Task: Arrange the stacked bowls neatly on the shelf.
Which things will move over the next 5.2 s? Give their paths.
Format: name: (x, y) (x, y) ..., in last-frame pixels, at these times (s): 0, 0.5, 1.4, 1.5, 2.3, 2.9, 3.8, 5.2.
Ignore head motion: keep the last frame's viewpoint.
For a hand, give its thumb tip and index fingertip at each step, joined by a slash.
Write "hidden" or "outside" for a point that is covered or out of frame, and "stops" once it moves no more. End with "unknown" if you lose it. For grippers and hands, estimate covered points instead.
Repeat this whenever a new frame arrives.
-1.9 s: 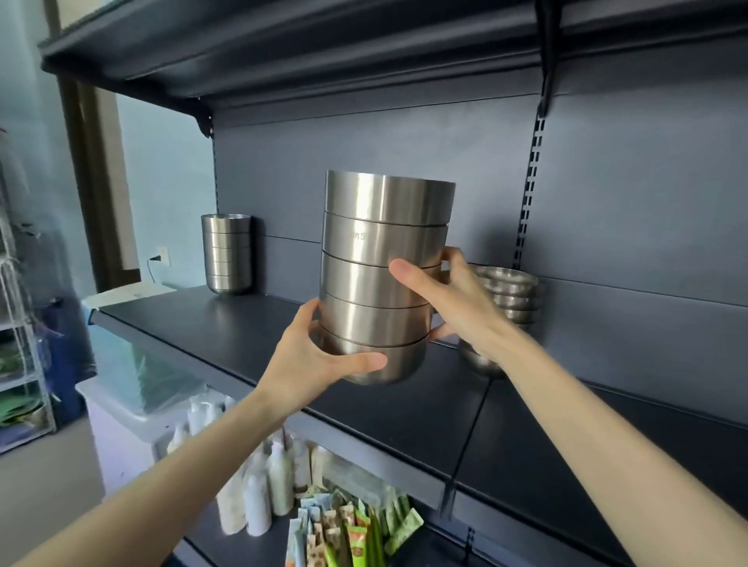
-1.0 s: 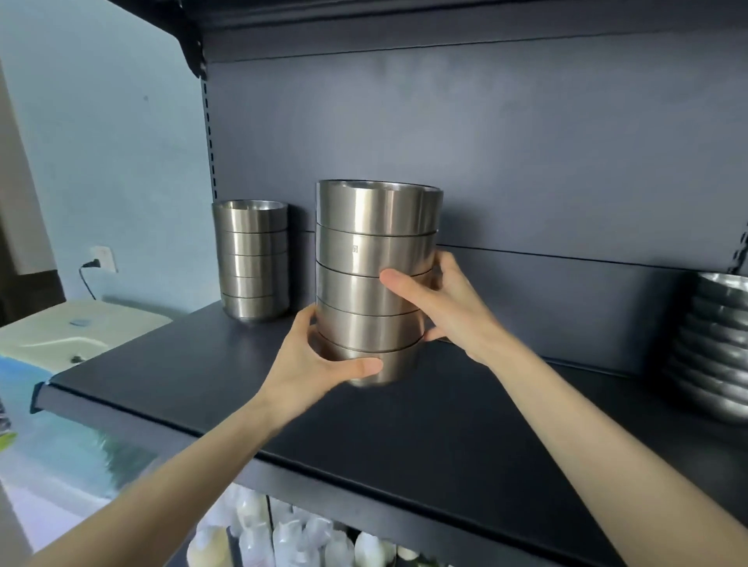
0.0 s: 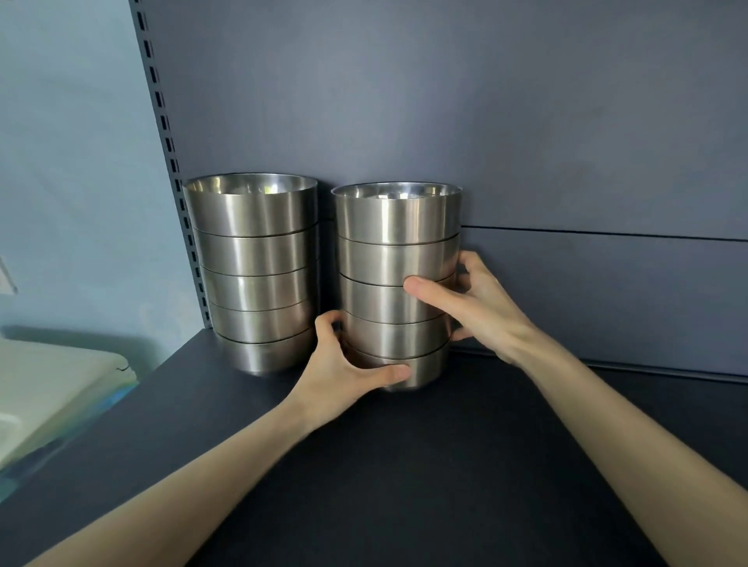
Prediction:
stack of five large steel bowls: (396, 284) (390, 287) (391, 284) (390, 285) (371, 283) stops
left hand: (409, 372)/(351, 309) (392, 381)/(340, 305) (383, 373)/(325, 307) (382, 372)/(325, 307) (409, 355)/(399, 320) unknown
right hand: (409, 284)/(431, 254) (391, 298)/(424, 259) (389, 299)/(424, 254) (389, 299)/(426, 255) (511, 345)/(531, 268) unknown

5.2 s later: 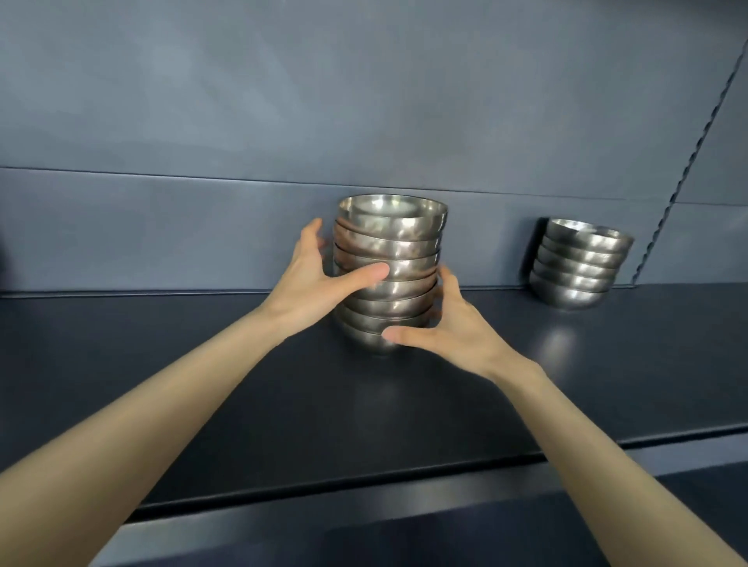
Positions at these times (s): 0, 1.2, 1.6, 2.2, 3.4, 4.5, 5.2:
stack of seven small steel bowls: (388, 272) (392, 270) (394, 261) (264, 237) hidden outside outside
left hand: (385, 266)/(322, 210) (401, 287)/(355, 233) (403, 275)/(355, 221) (286, 258)/(203, 172) unknown
right hand: (386, 334)/(415, 264) (387, 340)/(403, 279) (387, 333)/(401, 274) (273, 349)/(297, 256) unknown

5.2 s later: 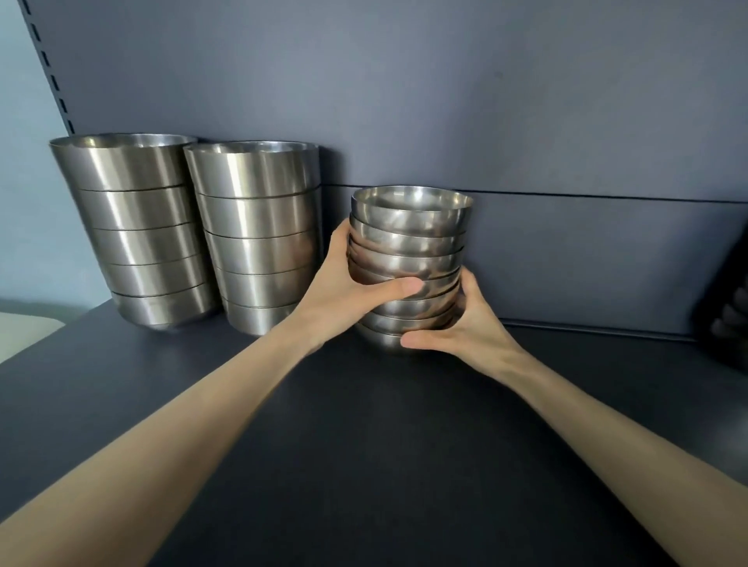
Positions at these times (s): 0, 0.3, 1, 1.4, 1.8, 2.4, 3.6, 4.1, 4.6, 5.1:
stack of seven small steel bowls: (408, 268) (408, 266) (402, 263) (402, 266) (401, 266) (400, 265) (384, 266) stops
stack of seven small steel bowls: (733, 306) (733, 306) (733, 306) (733, 306) (733, 306) (733, 306) (733, 306) (733, 306) (733, 306) outside
left hand: (418, 287)/(374, 220) (406, 285)/(368, 216) (401, 283)/(365, 216) (400, 225)/(362, 183) (396, 222)/(351, 181) (397, 223)/(350, 180) (705, 347)/(718, 214) outside outside outside/(742, 292)
right hand: (402, 347)/(432, 263) (393, 342)/(427, 266) (391, 343)/(427, 270) (384, 341)/(425, 268) (384, 341)/(426, 265) (388, 341)/(429, 265) outside outside outside outside

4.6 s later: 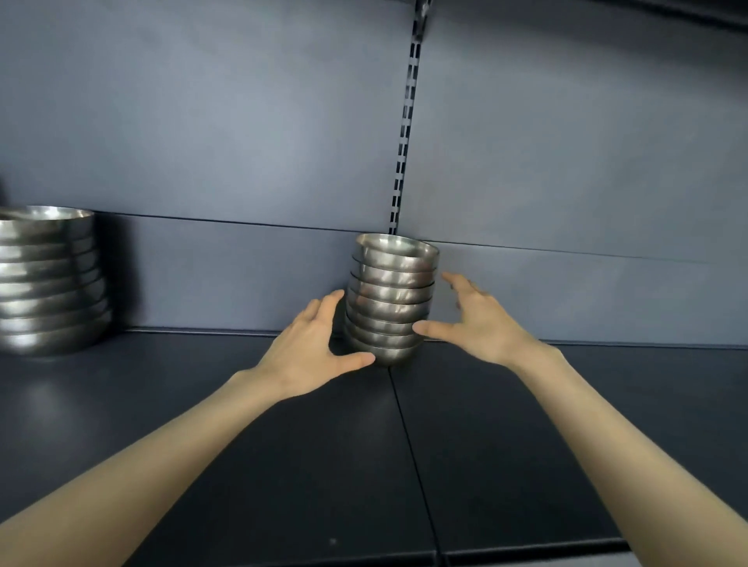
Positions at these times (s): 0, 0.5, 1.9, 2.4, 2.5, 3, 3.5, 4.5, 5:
stack of seven small steel bowls: (389, 298) (386, 296) (176, 296) (179, 287) (180, 286) (177, 286) (177, 286) (152, 281) (152, 281)
left hand: (376, 355)/(343, 283) (411, 356)/(351, 293) (147, 377)/(122, 297) (153, 357)/(131, 291) (153, 355)/(132, 290) (153, 350)/(121, 285) (153, 347)/(112, 289) (319, 296)/(330, 228) (679, 361)/(677, 274)
right hand: (410, 326)/(439, 269) (396, 303)/(410, 262) (110, 300)/(187, 262) (114, 290)/(190, 259) (116, 290)/(190, 259) (117, 281)/(180, 255) (124, 285)/(184, 257) (426, 314)/(453, 255) outside

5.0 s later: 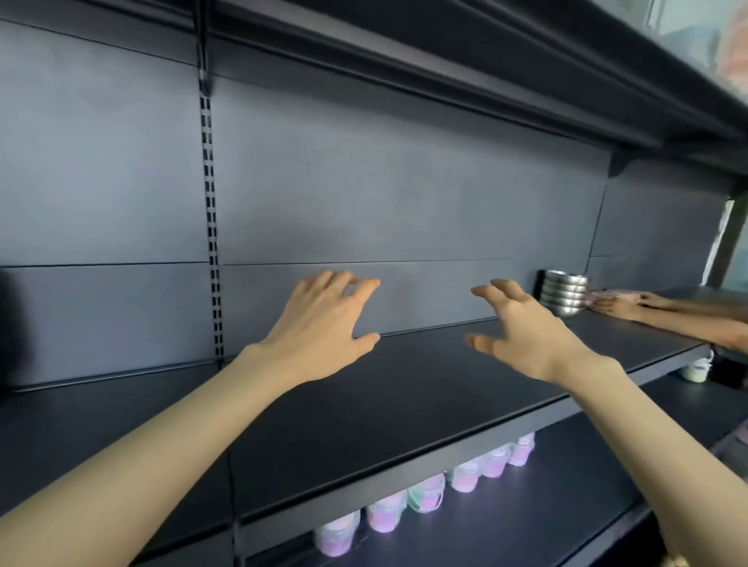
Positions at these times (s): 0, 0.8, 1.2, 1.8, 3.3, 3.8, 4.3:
stack of five small steel bowls: (563, 293) (563, 293) (563, 293) (563, 293) (535, 277) (490, 318) (363, 329)
left hand: (384, 324)/(381, 268) (489, 281)/(483, 252) (529, 290)/(520, 267) (566, 303)/(544, 278) (560, 303)/(525, 285) (531, 356)/(466, 327) (411, 372)/(327, 344)
right hand: (464, 335)/(472, 284) (524, 292)/(526, 264) (556, 295)/(554, 271) (580, 285)/(582, 262) (563, 273)/(540, 250) (546, 310)/(486, 268) (412, 320)/(360, 264)

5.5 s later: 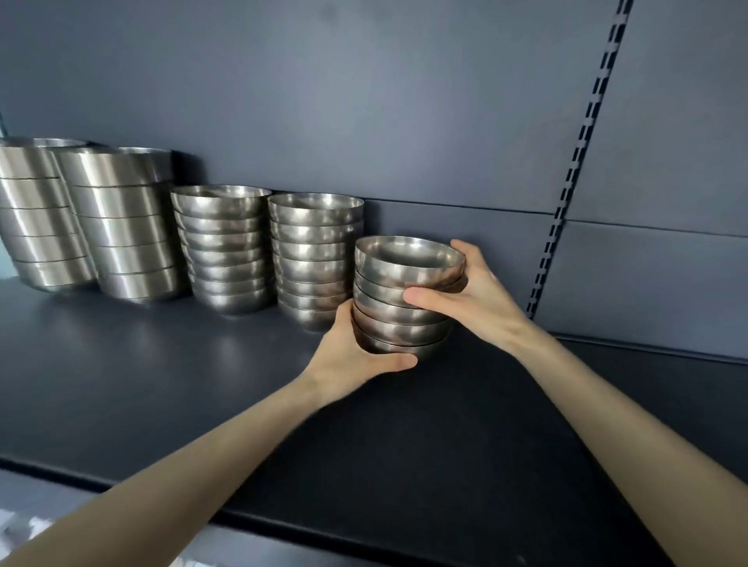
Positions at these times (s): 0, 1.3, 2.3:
stack of five small steel bowls: (404, 297) (411, 280) (410, 281)
left hand: (414, 362)/(371, 297) (414, 330)/(378, 302) (410, 338)/(372, 310)
right hand: (406, 297)/(441, 239) (401, 279)/(449, 244) (402, 283)/(445, 240)

